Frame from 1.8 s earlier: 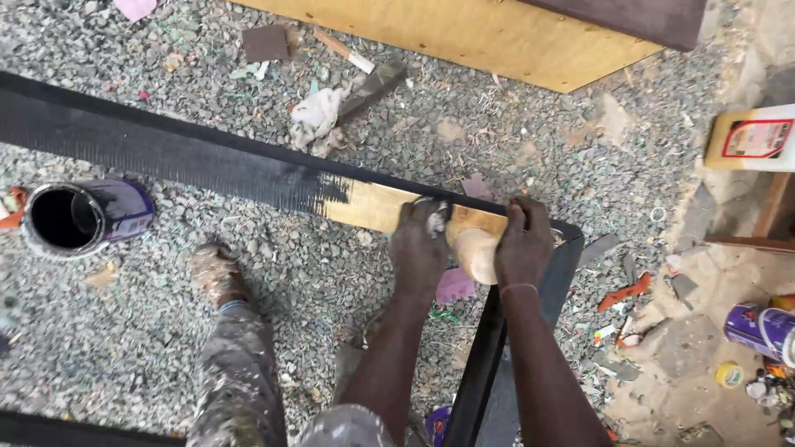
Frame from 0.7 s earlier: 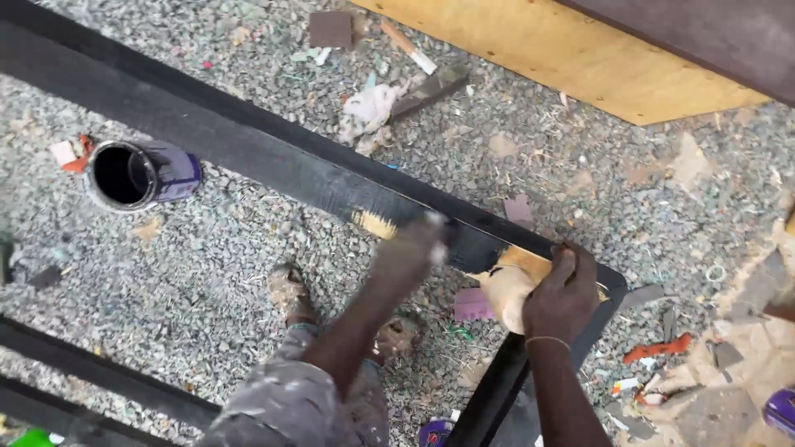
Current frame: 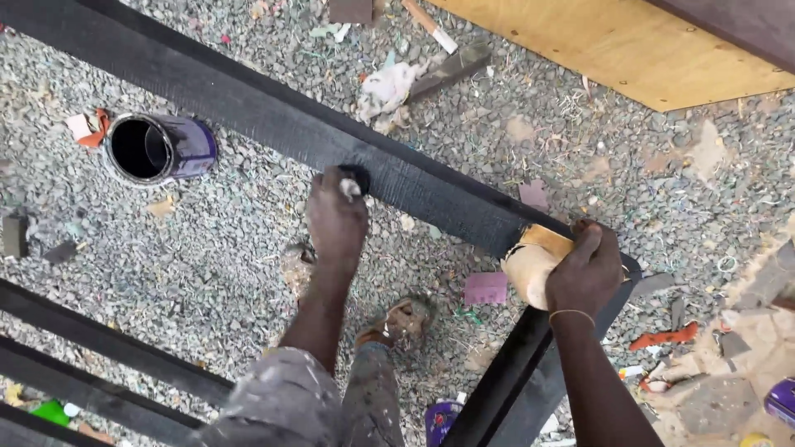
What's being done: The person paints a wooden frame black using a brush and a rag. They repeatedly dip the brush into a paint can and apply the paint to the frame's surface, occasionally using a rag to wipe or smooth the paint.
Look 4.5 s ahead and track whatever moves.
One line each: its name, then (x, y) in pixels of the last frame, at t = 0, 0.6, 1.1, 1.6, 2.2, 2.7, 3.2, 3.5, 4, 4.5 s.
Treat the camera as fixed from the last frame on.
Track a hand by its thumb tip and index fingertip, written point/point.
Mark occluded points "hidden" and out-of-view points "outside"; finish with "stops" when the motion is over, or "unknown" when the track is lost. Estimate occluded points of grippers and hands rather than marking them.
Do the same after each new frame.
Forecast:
paint-soaked rag pad: (353, 184) (376, 173) (316, 106) (591, 223) (630, 247) (620, 227) (507, 187) (654, 272) (158, 124) (47, 222)
left hand: (362, 202)/(366, 187) (370, 187)/(373, 164) (360, 131)/(358, 125) (580, 229)/(564, 227) (638, 261)/(634, 265) (612, 246)/(622, 253) (520, 204)/(512, 204) (642, 274)/(658, 275) (167, 135)/(171, 98) (49, 224)/(52, 214)
right hand: (595, 233)/(576, 229) (604, 239)/(585, 238) (610, 231)/(609, 226) (666, 223)/(659, 234) (673, 250)/(689, 256) (650, 259)/(642, 255) (687, 268)/(687, 271) (690, 253)/(683, 260) (634, 233)/(644, 233) (226, 226)/(225, 215)

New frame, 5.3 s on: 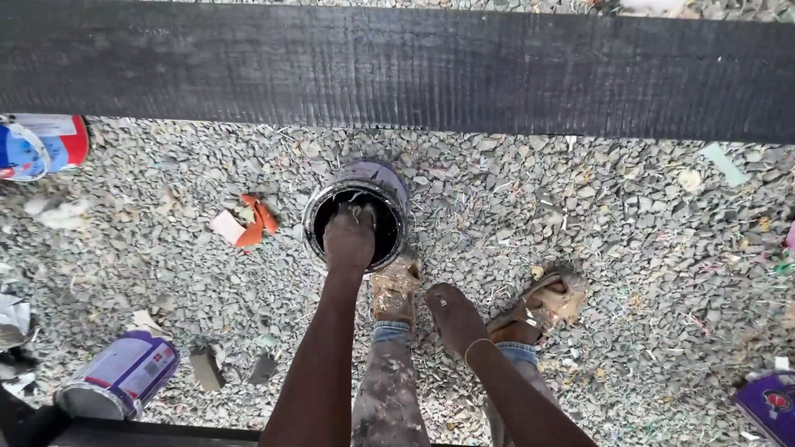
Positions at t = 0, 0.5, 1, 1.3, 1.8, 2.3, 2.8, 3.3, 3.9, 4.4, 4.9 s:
paint-soaked rag pad: (356, 212) (412, 299) outside outside outside outside outside outside outside outside outside
left hand: (371, 217)/(366, 225) (405, 256)/(409, 271) outside outside outside outside outside outside outside outside outside
right hand: (424, 296)/(426, 296) (573, 284)/(547, 285) outside outside outside outside outside outside outside outside outside

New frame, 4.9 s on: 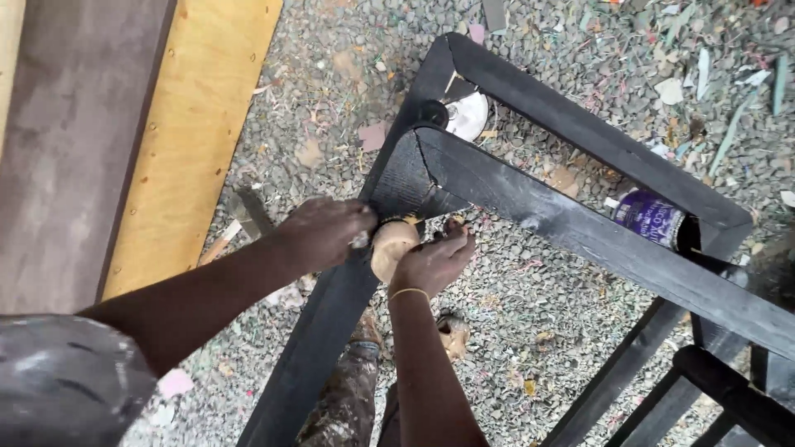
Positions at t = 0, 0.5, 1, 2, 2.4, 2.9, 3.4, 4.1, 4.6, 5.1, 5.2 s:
paint-soaked rag pad: (361, 236) (409, 193) (368, 268) outside outside outside outside (384, 290) (418, 211) (368, 283) (384, 317)
left hand: (350, 231)/(376, 232) (412, 215)/(399, 212) (357, 254)/(378, 268) outside outside outside outside (360, 300)/(373, 296) (471, 216)/(458, 225) (352, 280)/(364, 284) (352, 304)/(376, 293)
right hand: (462, 243)/(453, 231) (456, 234)/(447, 228) (473, 237)/(453, 224) (497, 208)/(505, 193) (410, 438)/(416, 440) outside (397, 415)/(403, 412) (449, 238)/(447, 229) (462, 241)/(472, 218) (530, 286)/(530, 273) (517, 281)/(506, 266)

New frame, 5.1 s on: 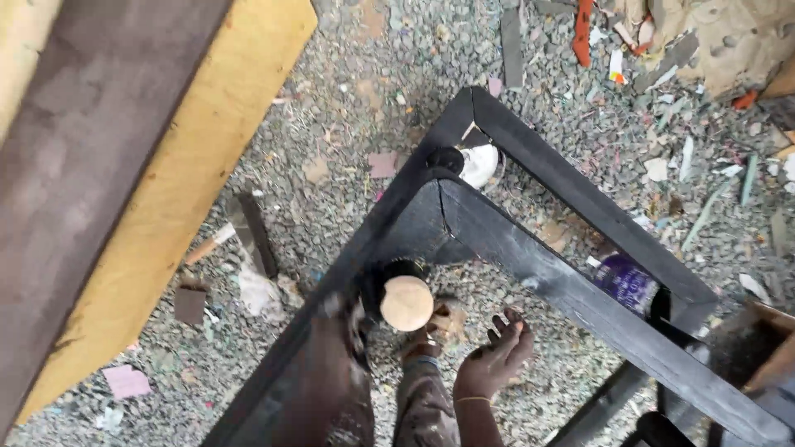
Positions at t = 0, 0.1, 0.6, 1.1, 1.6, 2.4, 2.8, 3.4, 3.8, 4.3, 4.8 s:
paint-soaked rag pad: (360, 304) (372, 341) (425, 309) (371, 326) (432, 307) (416, 277) (383, 248) (373, 339) (379, 329) (477, 320) (458, 347)
left hand: (345, 299)/(356, 304) (343, 324)/(367, 315) (421, 337)/(427, 316) (366, 307)/(367, 304) (415, 333)/(418, 318) (426, 298)/(433, 288) (399, 269)/(407, 263) (385, 343)/(392, 334) (365, 323)/(362, 308) (447, 332)/(456, 316) (436, 344)/(442, 332)
right hand: (515, 330)/(515, 317) (504, 324)/(495, 308) (535, 355)/(515, 338) (527, 366)/(511, 351) (524, 341)/(509, 326) (571, 353)/(546, 335) (631, 410)/(612, 397) (596, 389)/(576, 375) (495, 325)/(494, 315) (421, 264)/(427, 252) (395, 255)/(397, 254)

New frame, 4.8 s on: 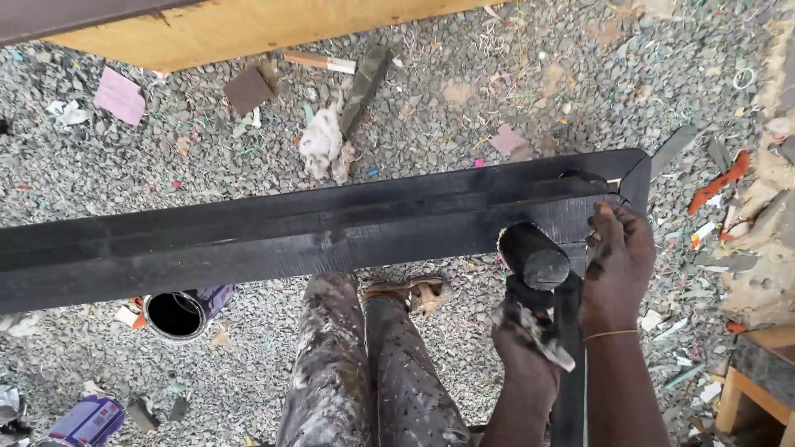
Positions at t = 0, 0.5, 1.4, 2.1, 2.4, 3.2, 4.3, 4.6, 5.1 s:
paint-soaked rag pad: (534, 317) (488, 257) (527, 214) (478, 299) (495, 236) (543, 282) (600, 224) (543, 287) (383, 336)
left hand: (513, 300)/(529, 296) (491, 237)/(493, 266) (548, 212)/(533, 216) (482, 280)/(461, 281) (511, 230)/(500, 235) (537, 306)/(557, 282) (596, 240)/(584, 238) (566, 311)/(559, 317) (377, 360)/(374, 324)
right hand: (605, 211)/(600, 212) (594, 229)/(593, 226) (610, 237)/(606, 231) (647, 282)/(644, 280) (638, 282)/(634, 278) (641, 301)/(634, 295) (657, 388)/(642, 377) (639, 366)/(628, 355) (562, 338)/(558, 331)

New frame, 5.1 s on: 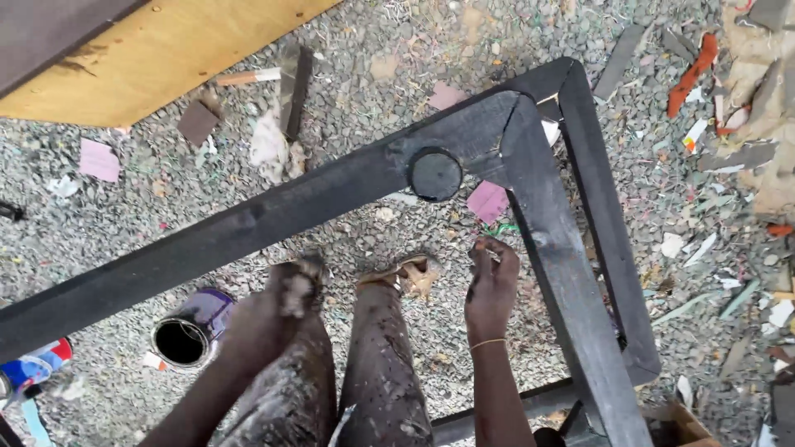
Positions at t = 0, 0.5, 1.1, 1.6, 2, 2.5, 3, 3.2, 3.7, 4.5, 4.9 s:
paint-soaked rag pad: (302, 286) (209, 367) (187, 318) (177, 349) (179, 331) (184, 349) (244, 304) (275, 218) (280, 209) (116, 292) (167, 263)
left hand: (300, 310)/(289, 275) (213, 365)/(211, 361) (192, 322)/(194, 324) (167, 339)/(176, 339) (181, 332)/(180, 330) (176, 327)/(189, 325) (235, 315)/(256, 283) (291, 255)/(325, 244) (290, 233)/(298, 232) (139, 305)/(139, 304) (183, 260)/(195, 257)
right hand: (478, 244)/(480, 242) (332, 316)/(343, 305) (156, 353)/(177, 348) (193, 350)/(208, 346) (234, 336)/(240, 333) (217, 355)/(223, 357) (264, 347)/(260, 343) (290, 362)/(283, 356) (350, 360)/(358, 353) (293, 371)/(290, 364) (294, 381)/(290, 369)

